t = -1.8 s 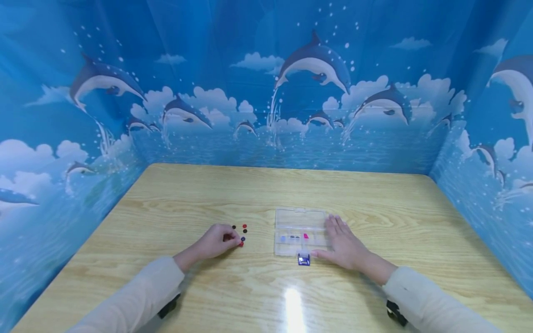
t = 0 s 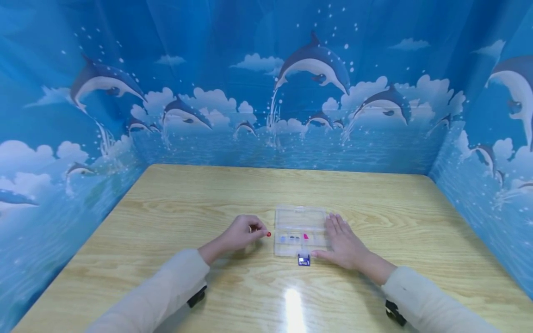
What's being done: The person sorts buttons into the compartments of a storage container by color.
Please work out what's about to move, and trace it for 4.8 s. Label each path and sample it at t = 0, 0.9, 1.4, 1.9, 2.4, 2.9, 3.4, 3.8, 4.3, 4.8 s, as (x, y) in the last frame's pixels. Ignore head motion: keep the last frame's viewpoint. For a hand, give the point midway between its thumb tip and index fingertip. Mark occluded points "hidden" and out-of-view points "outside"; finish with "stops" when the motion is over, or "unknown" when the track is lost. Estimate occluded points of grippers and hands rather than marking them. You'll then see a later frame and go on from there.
red button: (268, 234) (283, 232) (293, 231) (302, 232) (308, 231) (316, 233) (322, 234) (323, 235) (320, 241) (320, 241)
left hand: (266, 234) (281, 232) (290, 231) (300, 231) (306, 231) (313, 232) (318, 234) (320, 235) (317, 234) (311, 231)

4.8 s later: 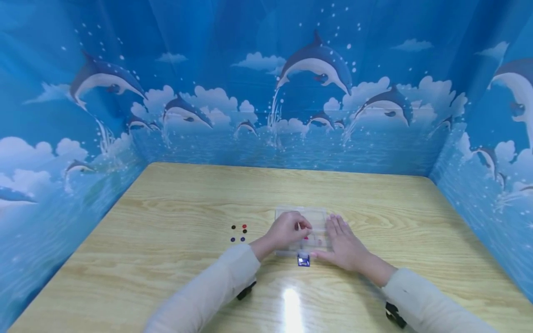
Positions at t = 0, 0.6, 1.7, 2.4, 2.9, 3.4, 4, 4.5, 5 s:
left hand: (311, 231) (302, 229) (281, 225) (270, 224) (262, 221) (254, 217) (249, 220) (247, 223) (245, 225)

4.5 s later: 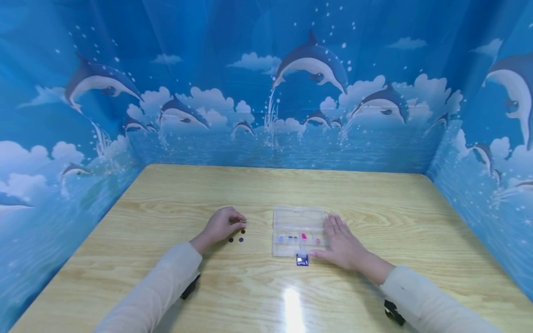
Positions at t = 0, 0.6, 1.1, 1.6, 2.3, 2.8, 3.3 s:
red button: hidden hidden hidden (243, 226) (244, 223) (248, 221) (253, 221)

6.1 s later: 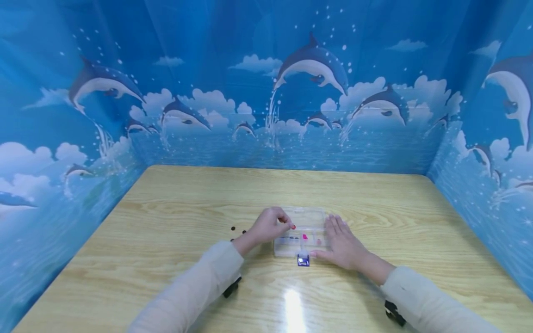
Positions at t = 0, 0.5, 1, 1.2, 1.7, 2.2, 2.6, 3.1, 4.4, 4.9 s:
red button: (293, 227) (301, 229) (308, 229) (311, 229) (317, 231) (320, 233) (319, 237) stops
left hand: (291, 226) (298, 228) (306, 229) (309, 230) (316, 231) (318, 233) (319, 233) (314, 233) (297, 236) (289, 236)

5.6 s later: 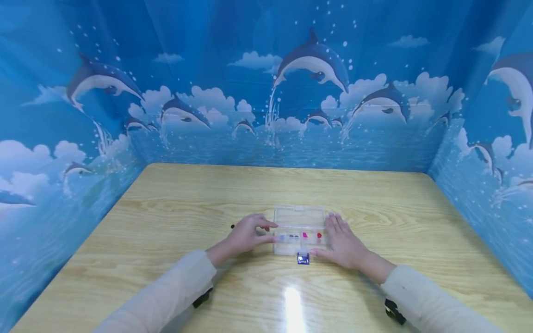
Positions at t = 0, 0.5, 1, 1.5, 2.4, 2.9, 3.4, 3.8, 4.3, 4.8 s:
left hand: (277, 234) (268, 236) (261, 236) (255, 237) (243, 238) stops

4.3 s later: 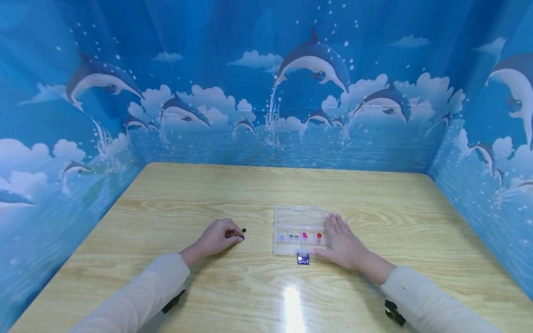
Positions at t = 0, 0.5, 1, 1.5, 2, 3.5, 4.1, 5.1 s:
dark blue button: (242, 238) (241, 238) (242, 237) (243, 234) (246, 234) (264, 235) (272, 236) (282, 241)
left hand: (242, 239) (240, 240) (239, 238) (240, 236) (243, 234) (261, 236) (269, 237) (278, 241)

